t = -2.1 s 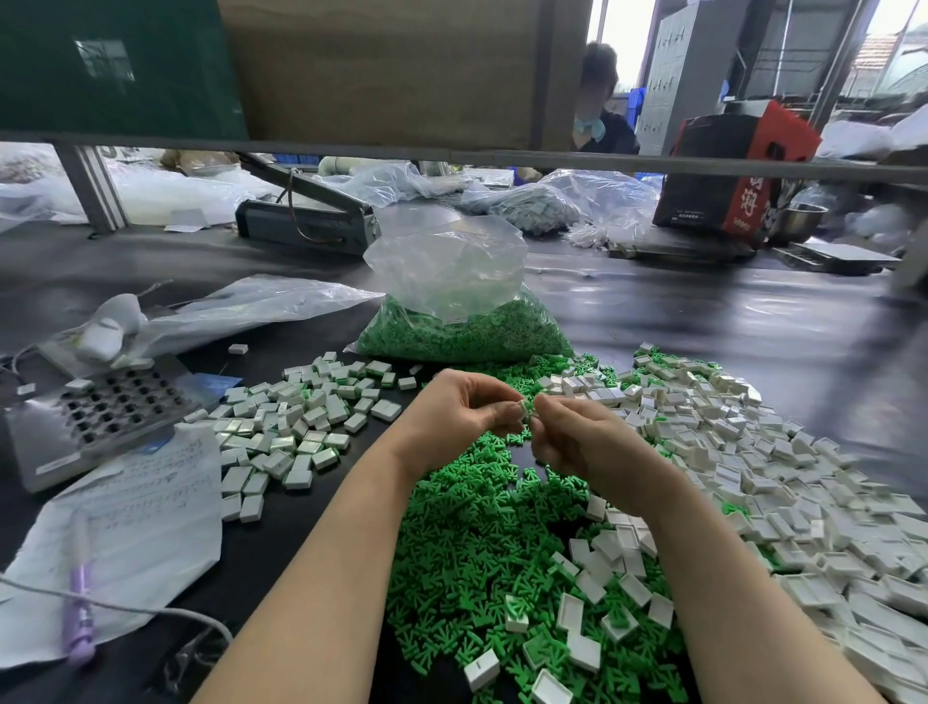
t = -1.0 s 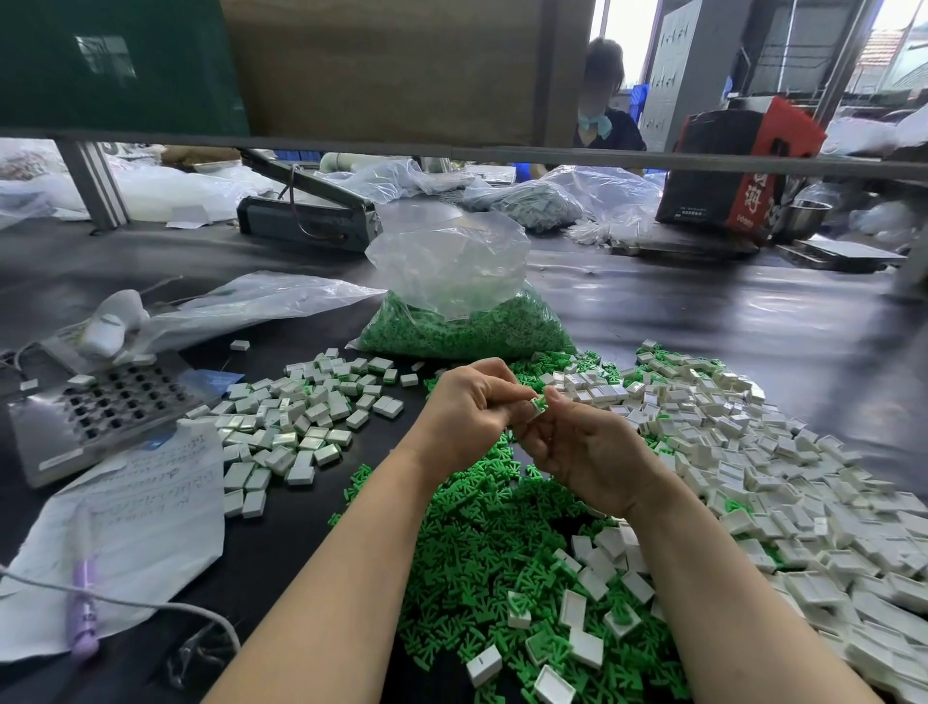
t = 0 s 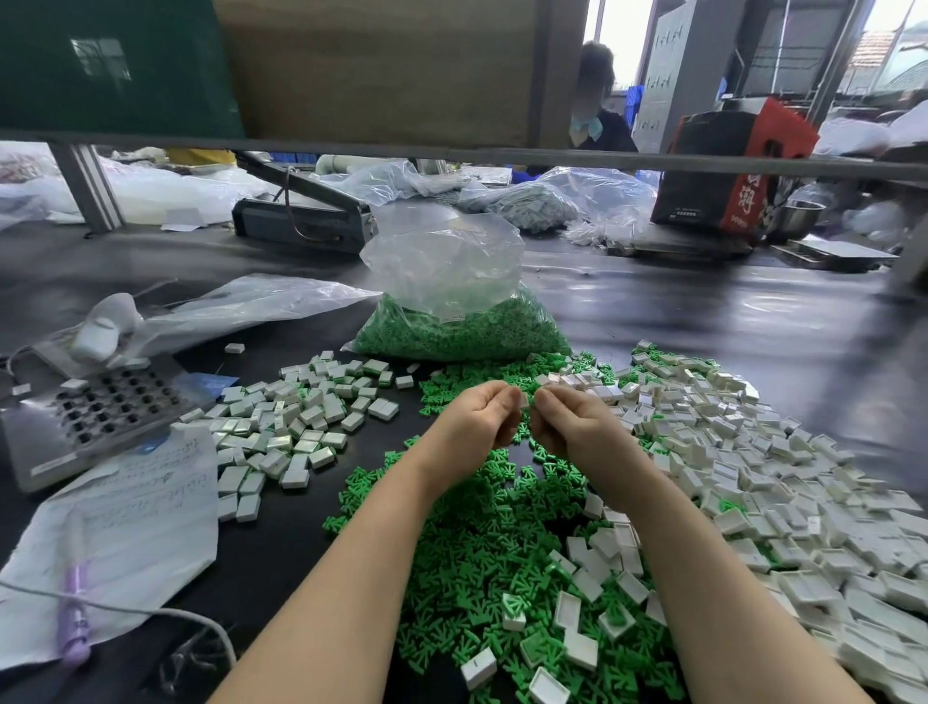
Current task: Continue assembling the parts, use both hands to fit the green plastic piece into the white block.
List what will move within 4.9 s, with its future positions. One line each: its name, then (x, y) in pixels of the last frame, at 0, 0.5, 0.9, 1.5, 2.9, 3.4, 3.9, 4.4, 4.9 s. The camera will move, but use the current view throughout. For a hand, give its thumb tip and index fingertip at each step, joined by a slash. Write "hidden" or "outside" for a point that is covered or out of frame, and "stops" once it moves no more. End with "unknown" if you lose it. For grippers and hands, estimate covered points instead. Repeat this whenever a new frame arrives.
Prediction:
small white plastic block: hidden hidden hidden (525, 409) (540, 393) (536, 390) (526, 399) hidden hidden
left hand: (518, 388)/(517, 419) (525, 410)/(519, 437) (532, 418)/(530, 438) (522, 411)/(527, 412) (530, 399)/(535, 391) (530, 398)/(530, 387) (520, 399)/(523, 384) (492, 395)/(493, 387) (326, 405)/(324, 405)
right hand: (533, 393)/(536, 428) (526, 416)/(531, 445) (524, 421)/(532, 449) (529, 395)/(531, 435) (548, 370)/(523, 412) (537, 379)/(524, 412) (525, 403)/(531, 405) (531, 414)/(537, 420) (632, 435)/(632, 416)

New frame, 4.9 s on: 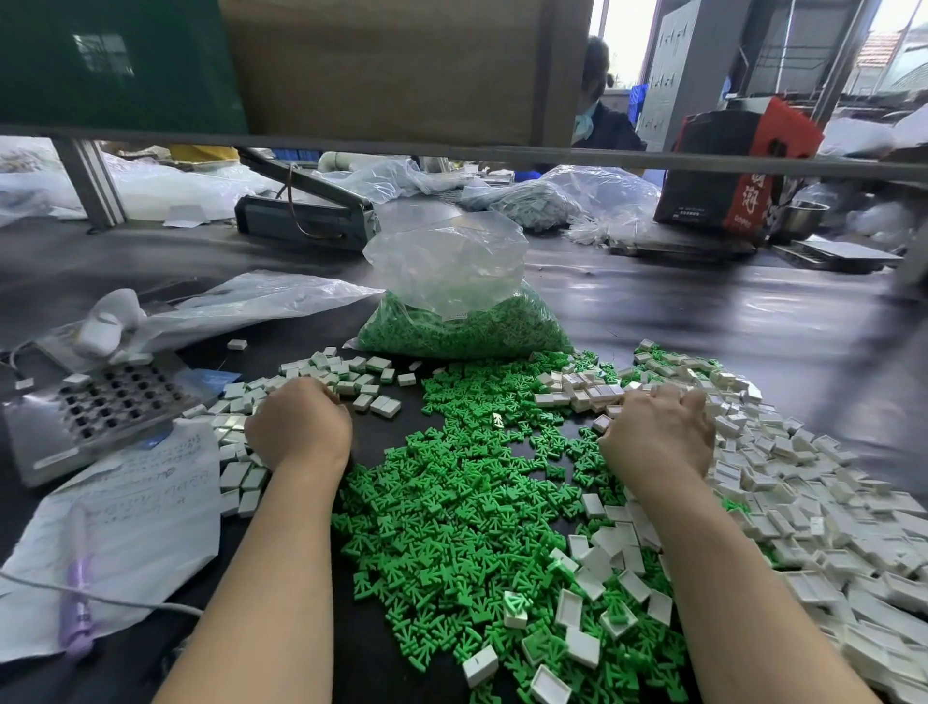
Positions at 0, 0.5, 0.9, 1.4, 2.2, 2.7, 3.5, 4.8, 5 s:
small white plastic block: hidden hidden (556, 378) (509, 377) (502, 379) (495, 377) (524, 375) (525, 382) (525, 386)
left hand: (328, 401)/(326, 402) (463, 382)/(471, 385) (533, 402)/(540, 391) (514, 383)/(517, 382) (521, 393)/(502, 383) (511, 383)/(506, 372) (532, 377)/(526, 376) (528, 383)/(525, 383) (525, 386)/(525, 385)
right hand: (634, 434)/(635, 415) (640, 425)/(642, 417) (559, 386)/(563, 378) (508, 442)/(508, 417) (529, 464)/(507, 459) (529, 441)/(534, 437) (541, 379)/(538, 368) (537, 384)/(538, 381) (537, 387)/(536, 383)

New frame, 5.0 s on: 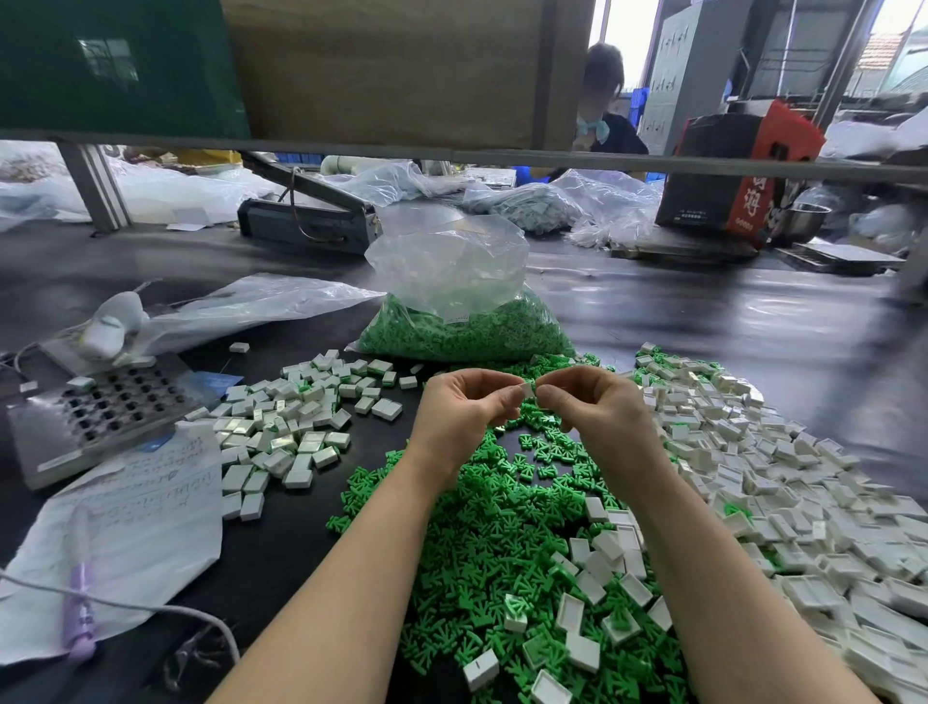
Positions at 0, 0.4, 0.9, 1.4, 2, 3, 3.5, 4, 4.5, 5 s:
small white plastic block: (526, 389) (527, 394) (527, 406) (530, 420) (531, 412) (520, 401) (521, 406) (523, 412) hidden hidden
small green plastic piece: (534, 386) (532, 394) (531, 404) (535, 416) hidden hidden hidden hidden hidden hidden
left hand: (526, 389)/(526, 388) (523, 390)/(520, 405) (519, 399)/(518, 422) (529, 415)/(528, 436) (533, 404)/(532, 429) (519, 397)/(514, 428) (517, 390)/(514, 420) (519, 407)/(523, 422) (528, 430)/(517, 445) (529, 436)/(532, 449)
right hand: (538, 391)/(537, 387) (535, 396)/(538, 420) (532, 408)/(535, 436) (532, 428)/(530, 448) (532, 412)/(539, 438) (545, 397)/(543, 415) (534, 394)/(536, 415) (528, 412)/(530, 441) (524, 438)/(525, 453) (524, 444)/(526, 463)

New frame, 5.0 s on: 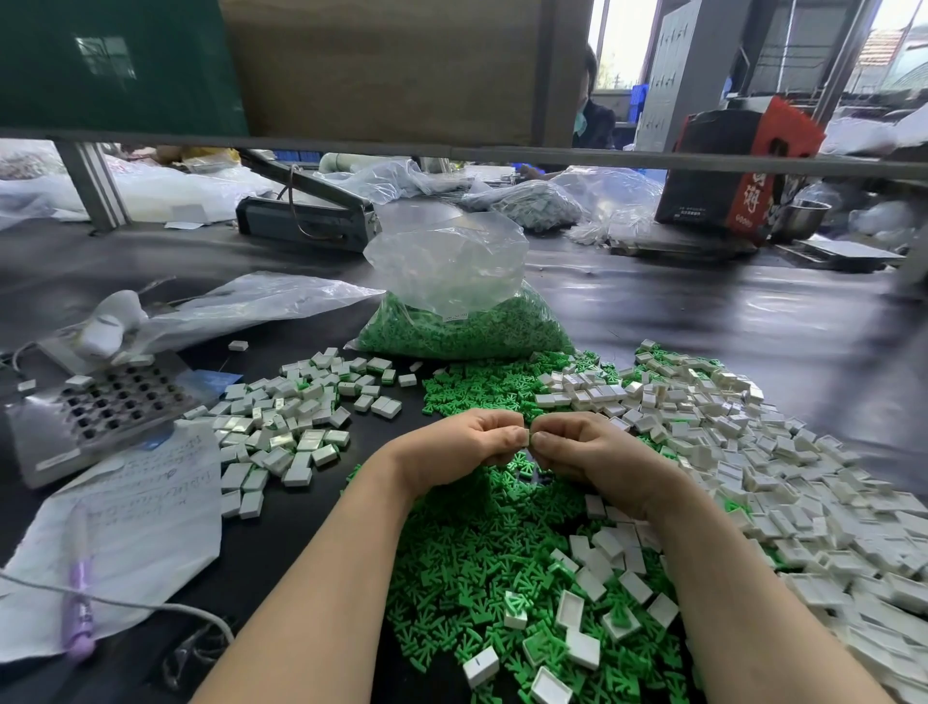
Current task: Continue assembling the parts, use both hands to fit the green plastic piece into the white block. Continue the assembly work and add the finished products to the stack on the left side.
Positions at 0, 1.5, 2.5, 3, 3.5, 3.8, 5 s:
left hand: (528, 433)/(532, 446) (536, 406)/(541, 396) (533, 395)/(538, 405) (536, 402)/(543, 409) (540, 397)/(545, 407) (534, 391)/(541, 401) (356, 396)/(356, 390)
right hand: (523, 441)/(525, 460) (545, 375)/(513, 428) (533, 381)/(498, 405) (534, 389)/(500, 402) (534, 392)/(507, 394) (540, 371)/(498, 400) (589, 418)/(583, 419)

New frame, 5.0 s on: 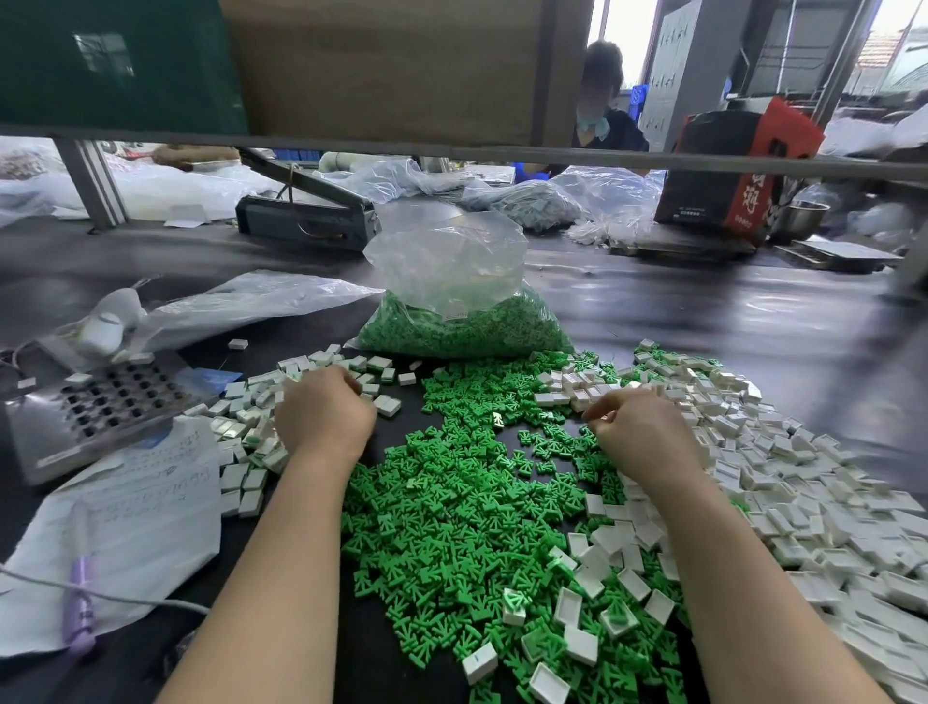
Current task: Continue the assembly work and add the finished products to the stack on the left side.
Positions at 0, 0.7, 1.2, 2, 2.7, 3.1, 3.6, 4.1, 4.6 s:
small white plastic block: hidden hidden (568, 400) (532, 376) (518, 368) (528, 374) (529, 372) (528, 378) hidden
small green plastic piece: hidden hidden hidden hidden (548, 368) (547, 361) (539, 367) (536, 375) (537, 384)
left hand: (356, 394)/(356, 389) (478, 398)/(476, 403) (532, 411)/(535, 396) (541, 389)/(530, 374) (530, 375)/(519, 368) (534, 378)/(528, 376) (535, 380)/(528, 378) (529, 385)/(525, 378) (529, 393)/(530, 389)
right hand: (588, 417)/(582, 418) (613, 430)/(619, 421) (569, 400)/(572, 399) (538, 445)/(538, 441) (548, 383)/(539, 363) (551, 363)/(553, 360) (546, 370)/(546, 365) (539, 375)/(542, 372) (541, 389)/(546, 418)

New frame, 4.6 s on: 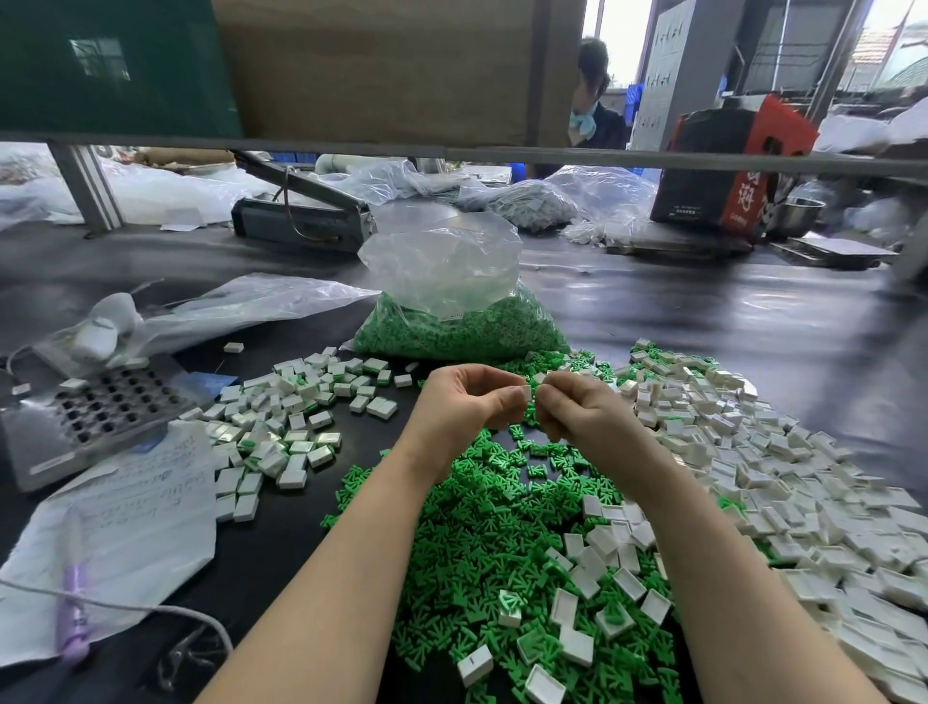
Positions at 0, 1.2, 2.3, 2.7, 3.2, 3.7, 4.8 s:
left hand: (524, 394)/(525, 390) (523, 404)/(526, 392) (535, 398)/(546, 389) (535, 393)/(542, 385) (536, 391)/(538, 400) stops
right hand: (537, 390)/(542, 419) (532, 404)/(543, 429) (539, 375)/(519, 409) (547, 366)/(514, 407) (532, 381)/(495, 400) (527, 387)/(495, 395) (535, 370)/(494, 402)

